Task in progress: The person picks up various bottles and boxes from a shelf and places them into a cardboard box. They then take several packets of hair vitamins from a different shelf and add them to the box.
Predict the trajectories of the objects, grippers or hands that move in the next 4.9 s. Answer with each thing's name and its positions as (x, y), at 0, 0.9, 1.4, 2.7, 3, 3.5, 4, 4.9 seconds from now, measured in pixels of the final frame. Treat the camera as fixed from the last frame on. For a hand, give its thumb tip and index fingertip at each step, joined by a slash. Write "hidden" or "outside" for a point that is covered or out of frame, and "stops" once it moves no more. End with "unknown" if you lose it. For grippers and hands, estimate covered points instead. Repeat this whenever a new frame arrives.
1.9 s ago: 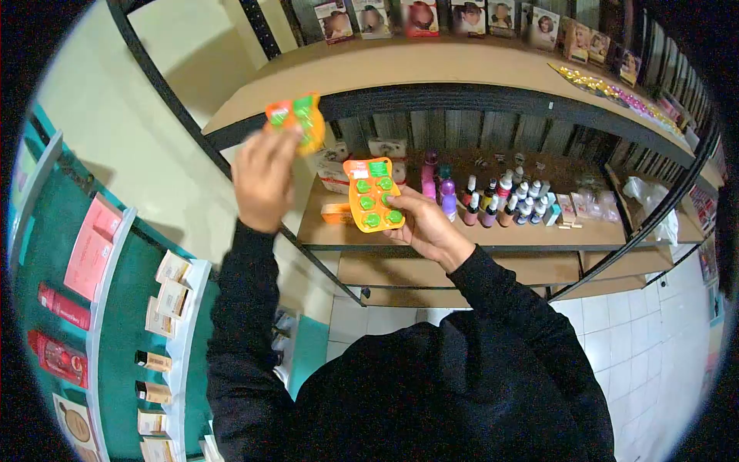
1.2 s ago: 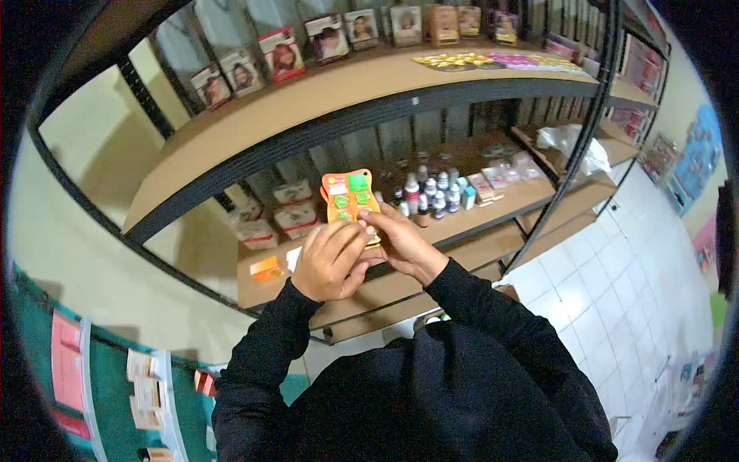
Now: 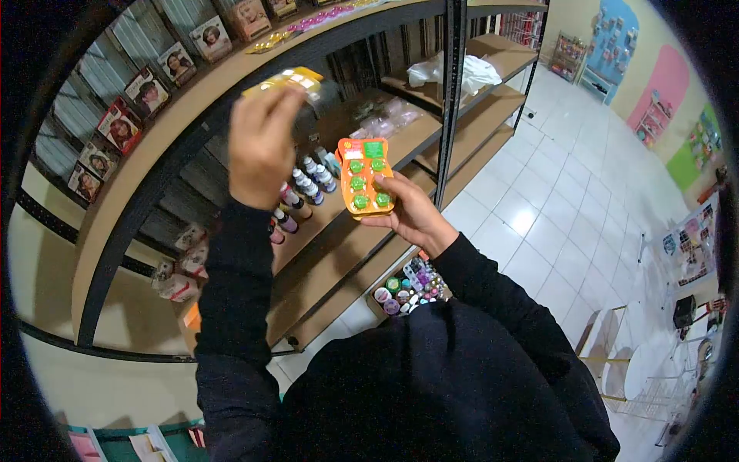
orange packet of green capsules: (367, 176) (438, 247) (447, 257) hidden hidden hidden hidden hidden
yellow and black hair vitamin packet: (286, 84) (454, 220) (447, 265) (426, 284) stops
yellow and black hair vitamin packet: (269, 43) (269, 43) (269, 43) (269, 43) (269, 43) (273, 41) (277, 38) (413, 106)
left hand: (282, 117)/(299, 88) (424, 233)/(434, 221) (407, 280)/(409, 271) (413, 270)/(417, 259) (416, 201)/(421, 179) (314, 28)/(285, 11) (291, 52)/(295, 36) (360, 33)/(338, 4)
right hand: (379, 177)/(366, 175) (459, 223)/(457, 218) (447, 271)/(452, 264) (430, 263)/(429, 246) (436, 191)/(435, 177) (415, 141)/(410, 126) (389, 139)/(382, 125) (431, 114)/(418, 111)

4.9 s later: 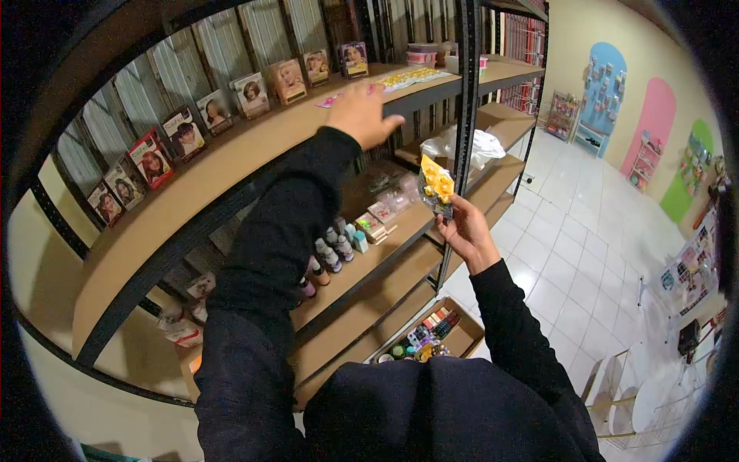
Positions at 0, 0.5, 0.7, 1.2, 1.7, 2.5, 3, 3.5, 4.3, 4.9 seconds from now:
yellow and black hair vitamin packet: (436, 187) (447, 187) (439, 189) (452, 208) (452, 182) (443, 191) (449, 217) (466, 273) (442, 342) hidden
pink and white hair vitamin packet: (329, 102) (363, 97) (385, 106) (448, 179) (471, 187) (461, 200) (476, 232) (474, 286) (447, 348) (434, 338)
pink and white hair vitamin packet: (371, 89) (371, 89) (371, 89) (371, 89) (402, 102) (462, 131) (475, 218) (478, 281) (448, 346) (433, 334)
left hand: (398, 118)/(379, 86) (376, 119)/(364, 96) (384, 114)/(391, 101) (460, 196)/(466, 174) (416, 98)/(396, 73) (456, 137)/(472, 125) (479, 236)/(485, 220) (447, 274)/(450, 268) (421, 339)/(422, 334) (416, 343)/(417, 337)
right hand: (453, 196)/(441, 193) (466, 188)/(457, 188) (457, 188)/(442, 183) (466, 174)/(455, 177) (484, 191)/(477, 182) (477, 198)/(468, 192) (480, 212)/(470, 214) (478, 280)/(473, 279) (450, 347)/(450, 344) (435, 332)/(436, 331)

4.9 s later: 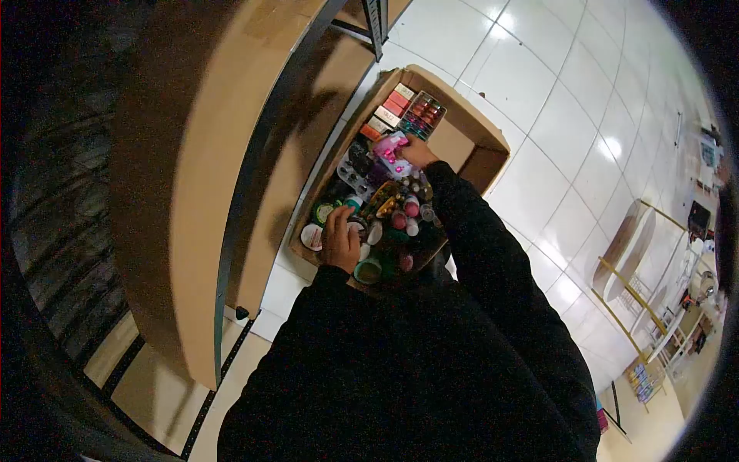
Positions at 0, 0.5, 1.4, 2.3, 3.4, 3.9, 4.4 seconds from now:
pink and white hair vitamin packet: (394, 161) (371, 163) hidden hidden hidden hidden hidden
pink and white hair vitamin packet: (391, 151) (370, 155) (358, 172) stops
left hand: (351, 226)/(351, 208) (347, 219)/(346, 203) (335, 240)/(330, 211) unknown
right hand: (393, 150)/(396, 142) (370, 154)/(377, 145) (369, 184)/(372, 180) unknown

